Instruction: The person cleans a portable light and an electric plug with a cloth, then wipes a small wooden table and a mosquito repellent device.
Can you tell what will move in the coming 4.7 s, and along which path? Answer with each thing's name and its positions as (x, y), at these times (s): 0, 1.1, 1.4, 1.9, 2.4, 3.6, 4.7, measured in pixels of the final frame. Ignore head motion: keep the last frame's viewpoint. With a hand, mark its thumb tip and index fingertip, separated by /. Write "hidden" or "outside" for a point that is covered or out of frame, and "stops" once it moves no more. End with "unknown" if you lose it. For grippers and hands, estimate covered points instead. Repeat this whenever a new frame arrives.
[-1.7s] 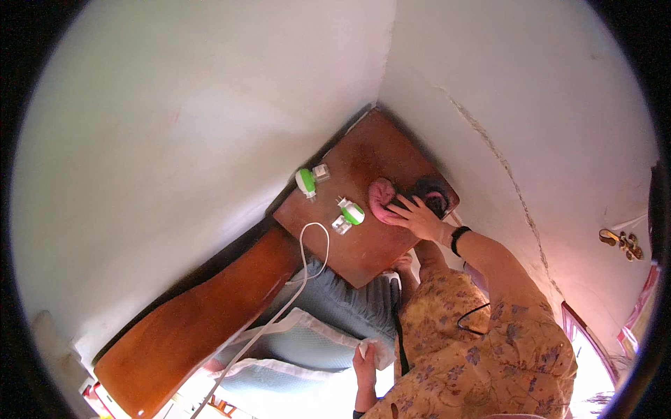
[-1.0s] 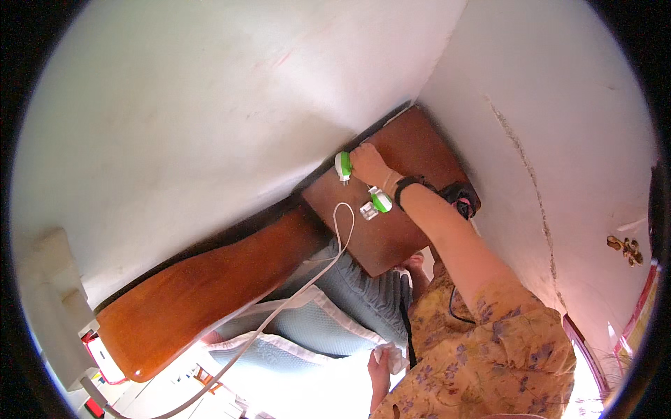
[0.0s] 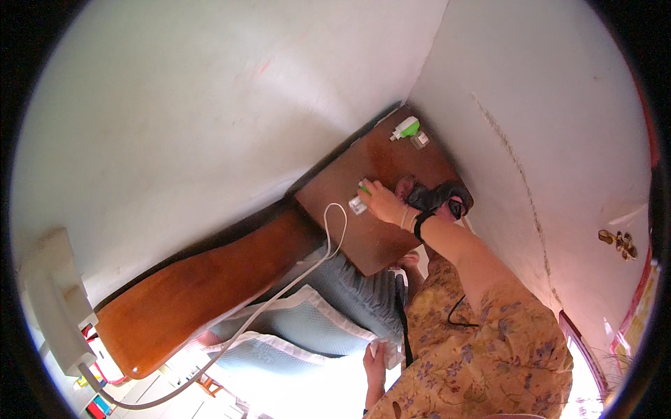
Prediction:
green and white plug-in mosquito repellent: (361, 198) (366, 290) (346, 302) (329, 310) (310, 346) outside outside
pink and dark gray cloth: (431, 197) (431, 197) (431, 197) (427, 201) (386, 335) outside outside
crumpled white tissue: (386, 353) (386, 330) (370, 330) (352, 345) (339, 381) outside outside
left hand: (380, 344)/(383, 343) (375, 323)/(373, 316) (344, 321)/(344, 302) (311, 341)/(318, 309) (285, 376)/(305, 343) outside outside
right hand: (370, 206)/(360, 189) (367, 276)/(366, 290) (356, 296)/(355, 292) (417, 208)/(419, 186) (406, 299)/(400, 277) outside outside

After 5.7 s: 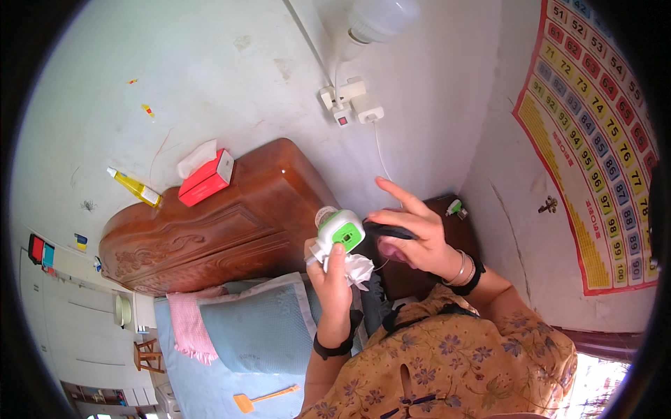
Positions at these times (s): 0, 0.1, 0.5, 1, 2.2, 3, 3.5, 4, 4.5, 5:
green and white plug-in mosquito repellent: (339, 229) (339, 226) (336, 244) (352, 239) (355, 220) (386, 233) (381, 229) (364, 216) (375, 219) (366, 235)
pink and dark gray cloth: (391, 241) (370, 251) (375, 261) (399, 212) (436, 202) (413, 259) (410, 267) (408, 237) (406, 233) (415, 219)
crumpled white tissue: (354, 269) (369, 274) (368, 280) (373, 282) (380, 251) (380, 271) (378, 263) (371, 251) (392, 258) (368, 273)
left hand: (335, 246)/(331, 234) (343, 247)/(335, 240) (355, 261)/(340, 252) (341, 264)/(344, 235) (372, 242)/(341, 225) (383, 252)/(376, 236) (395, 248)/(371, 227) (376, 233)/(357, 211) (394, 238)/(377, 227) (339, 248)/(353, 218)
right hand: (383, 240)/(370, 221) (362, 255)/(347, 231) (357, 238)/(346, 222) (411, 171)/(396, 179) (441, 209)/(434, 214) (392, 205)/(378, 210) (401, 206)/(380, 216) (419, 209)/(403, 197) (402, 198)/(389, 188) (421, 195)/(408, 196)

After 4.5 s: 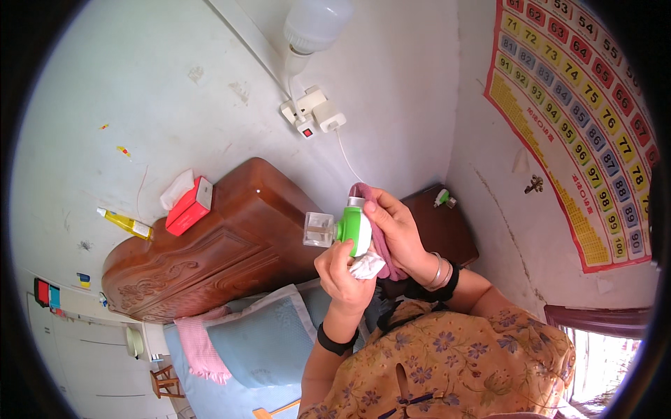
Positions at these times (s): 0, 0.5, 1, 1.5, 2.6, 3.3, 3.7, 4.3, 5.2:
green and white plug-in mosquito repellent: (345, 229) (339, 246) (369, 256) (320, 252) (221, 187) stops
green and white plug-in mosquito repellent: (445, 198) (445, 198) (445, 198) (445, 198) (445, 198) (443, 207) (438, 214) (452, 223) (448, 222)
pink and dark gray cloth: (380, 239) (387, 223) (394, 251) (412, 252) (454, 239) (451, 242) (449, 238) (456, 256) (451, 261)
crumpled white tissue: (367, 266) (348, 282) (354, 282) (334, 262) (209, 223) (335, 309) (280, 280) (206, 213) (211, 227)
red tissue box: (189, 206) (189, 206) (189, 206) (189, 206) (189, 206) (189, 206) (189, 206) (182, 213) (162, 227)
left hand: (368, 245)/(346, 238) (314, 262)/(327, 230) (371, 271)/(361, 239) (332, 271)/(309, 242) (211, 214)/(196, 192) (340, 307)/(336, 290) (284, 274)/(269, 256) (206, 213)/(193, 193) (213, 219)/(191, 197)
right hand: (369, 205)/(357, 195) (389, 199)/(377, 201) (366, 221)/(367, 234) (396, 221)/(408, 241) (449, 219)/(457, 216) (450, 215)/(454, 213) (444, 221)/(450, 213) (455, 237)/(461, 230) (451, 234)/(458, 229)

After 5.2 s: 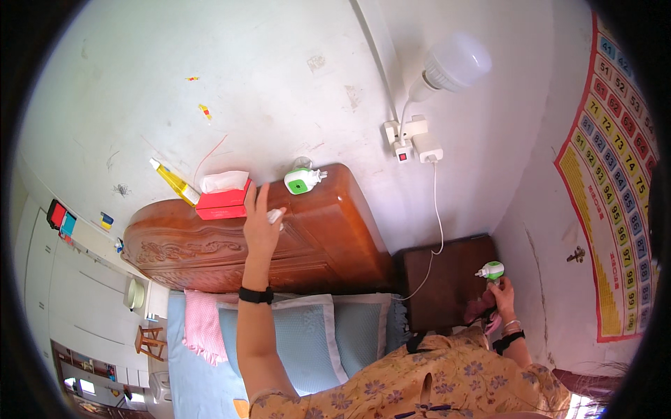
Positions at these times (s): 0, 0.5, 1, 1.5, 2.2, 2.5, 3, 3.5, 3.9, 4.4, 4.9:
green and white plug-in mosquito repellent: (302, 178) (291, 169) (272, 176) (272, 177) (271, 170) stops
green and white plug-in mosquito repellent: (492, 272) (504, 277) (503, 276) (501, 274) (500, 273) (463, 259) (414, 248) (421, 247) (436, 262) (442, 265) (445, 280)
pink and dark gray cloth: (482, 309) (487, 309) (487, 310) (486, 309) (486, 310) (465, 298) (458, 296) (453, 260) (449, 316) (455, 310) (479, 254)
crumpled white tissue: (276, 217) (285, 204) (270, 202) (264, 212) (297, 223) (412, 287) (414, 298) (429, 301) (432, 305) (430, 298) (421, 304)
left hand: (279, 209)/(265, 181) (293, 177)/(281, 165) (272, 165)/(258, 177) (277, 184)/(264, 165) (304, 203)/(292, 186) (428, 272)/(424, 255) (408, 262)/(422, 250) (426, 269)/(432, 255) (436, 275)/(431, 254) (432, 277)/(431, 256) (441, 295)/(439, 257)
right hand: (490, 284)/(497, 281) (499, 288)/(503, 285) (497, 289)/(503, 286) (496, 287)/(501, 286) (496, 286)/(499, 284) (466, 277)/(464, 263) (472, 251)/(465, 249) (442, 280)/(448, 252) (456, 249)/(442, 250) (454, 252)/(439, 264) (474, 268)/(453, 257)

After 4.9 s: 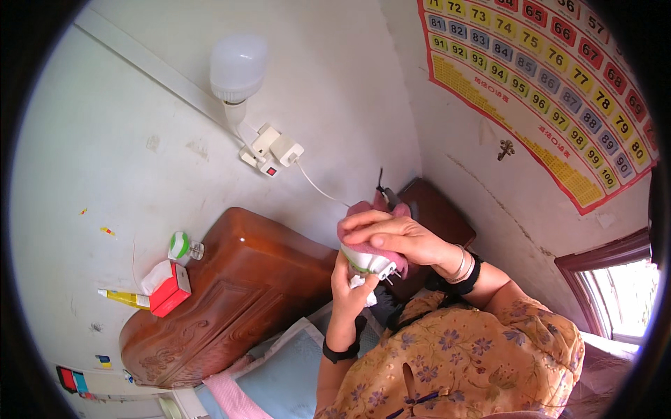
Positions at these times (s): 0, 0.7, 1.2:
green and white plug-in mosquito repellent: (368, 259) (371, 252) (391, 262)
pink and dark gray cloth: (375, 222) (406, 210) (401, 245)
left hand: (378, 273)/(356, 239) (379, 272)/(362, 258) (384, 275)/(370, 261)
right hand: (376, 240)/(351, 240) (380, 262)/(357, 251) (368, 218)/(371, 228)

